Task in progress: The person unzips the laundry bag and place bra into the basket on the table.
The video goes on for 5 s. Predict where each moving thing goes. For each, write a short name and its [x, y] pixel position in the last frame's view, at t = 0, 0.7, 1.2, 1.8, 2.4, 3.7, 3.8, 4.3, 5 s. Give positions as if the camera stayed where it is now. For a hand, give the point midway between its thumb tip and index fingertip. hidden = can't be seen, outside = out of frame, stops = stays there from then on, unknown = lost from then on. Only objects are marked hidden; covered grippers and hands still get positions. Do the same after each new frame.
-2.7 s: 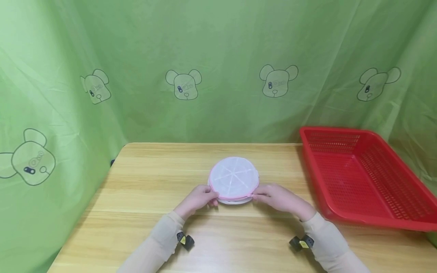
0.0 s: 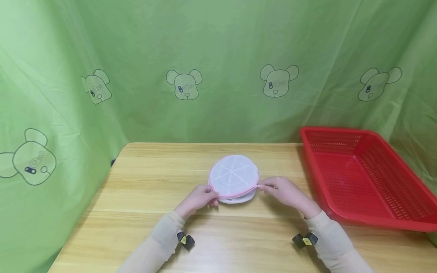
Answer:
right hand: [270, 187] [270, 184] [271, 185] [265, 187] [263, 189] [269, 184] [270, 184] [271, 181] [273, 179]

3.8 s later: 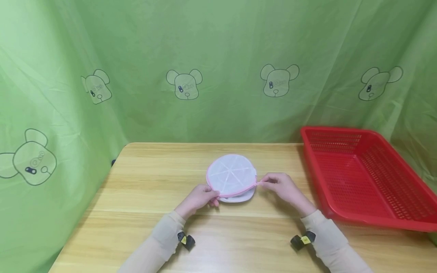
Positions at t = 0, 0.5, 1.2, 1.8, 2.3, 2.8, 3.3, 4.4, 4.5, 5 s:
left hand: [230, 195] [230, 195] [231, 195] [230, 195] [229, 193] [220, 184] [217, 173] [221, 176] stops
right hand: [270, 184] [271, 181] [274, 179] [272, 180] [272, 178] [274, 173] [269, 165] [244, 174] stops

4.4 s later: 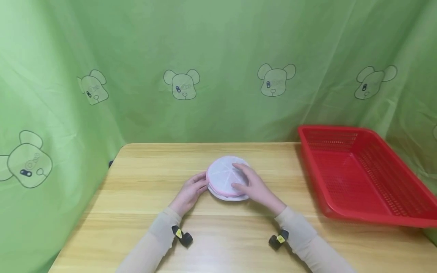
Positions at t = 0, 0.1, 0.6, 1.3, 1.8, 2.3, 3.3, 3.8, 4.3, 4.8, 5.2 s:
right hand: [243, 173] [242, 174] [243, 176] [241, 180] [241, 180] [241, 180] [241, 179] [238, 178] [234, 178] [237, 176] [239, 174]

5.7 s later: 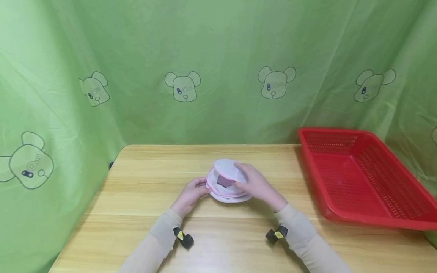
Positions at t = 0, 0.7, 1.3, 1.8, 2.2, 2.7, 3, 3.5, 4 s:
right hand: [244, 172] [252, 164] [261, 157] [269, 152] [276, 151] [283, 153] [287, 155] [290, 162] [290, 167]

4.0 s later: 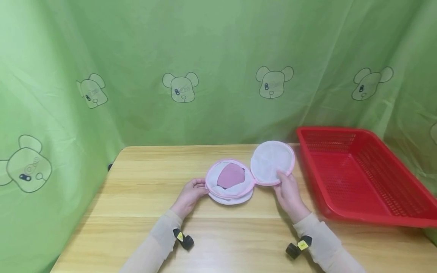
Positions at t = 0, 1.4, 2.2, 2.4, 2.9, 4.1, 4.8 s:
right hand: [289, 166] [290, 171] [291, 171] [292, 171] [294, 170] [303, 170] [302, 167]

